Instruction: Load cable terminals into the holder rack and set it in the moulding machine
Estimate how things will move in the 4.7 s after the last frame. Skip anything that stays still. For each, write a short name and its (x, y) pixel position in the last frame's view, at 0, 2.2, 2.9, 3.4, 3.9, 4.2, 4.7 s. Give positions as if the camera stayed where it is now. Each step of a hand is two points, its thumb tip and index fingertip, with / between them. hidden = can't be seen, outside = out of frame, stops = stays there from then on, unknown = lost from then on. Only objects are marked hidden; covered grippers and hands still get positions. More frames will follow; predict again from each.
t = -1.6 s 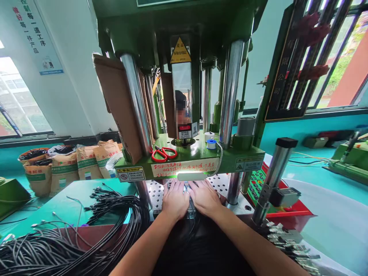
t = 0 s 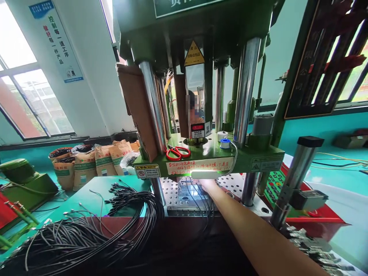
bunch of black cables with moulded ends: hidden hidden hidden (173, 232) (164, 219) stops

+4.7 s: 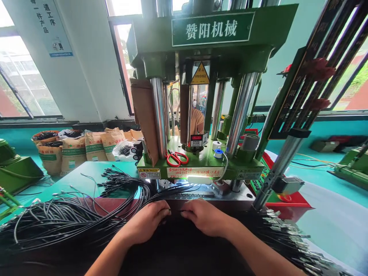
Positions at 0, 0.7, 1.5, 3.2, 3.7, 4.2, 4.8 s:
left hand: (170, 209)/(170, 220) (171, 228)/(174, 219) (167, 209)/(166, 203) unknown
right hand: (183, 214)/(188, 224) (184, 217)/(180, 219) (241, 209)/(238, 208) unknown

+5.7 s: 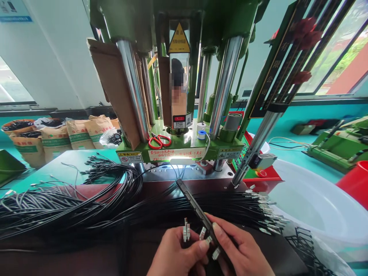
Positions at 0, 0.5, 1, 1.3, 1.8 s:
dark metal holder rack: (203, 220) (202, 223) (200, 226) (211, 224) (207, 226)
bunch of black cables with metal terminals: (191, 242) (187, 240) (185, 240) (183, 239) (185, 236)
left hand: (208, 234)/(198, 241) (205, 235)/(199, 251) (204, 237)/(196, 251) (194, 230)/(189, 226) (202, 228)/(196, 236)
right hand: (213, 225)/(202, 215) (213, 229)/(201, 219) (211, 232)/(199, 221) (219, 228)/(206, 220) (218, 231)/(205, 223)

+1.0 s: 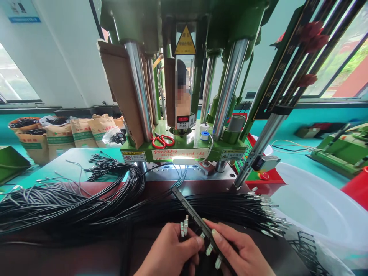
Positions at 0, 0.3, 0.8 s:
dark metal holder rack: (202, 225) (213, 224) (210, 225)
left hand: (206, 236)/(198, 250) (197, 229)/(191, 226) (204, 227)/(198, 235)
right hand: (213, 232)/(201, 221) (221, 228)/(207, 220) (221, 231)/(207, 223)

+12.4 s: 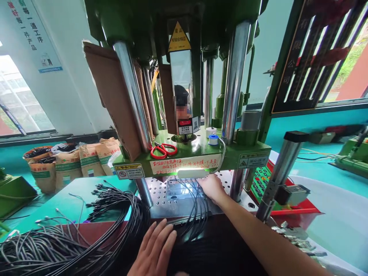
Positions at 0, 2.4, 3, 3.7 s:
left hand: (181, 268)/(177, 230) (174, 191)/(183, 180) (185, 188)/(187, 182) (186, 186)/(187, 180)
right hand: (200, 178)/(200, 177) (192, 179)/(191, 179) (192, 182)/(192, 180) (192, 185)/(189, 180)

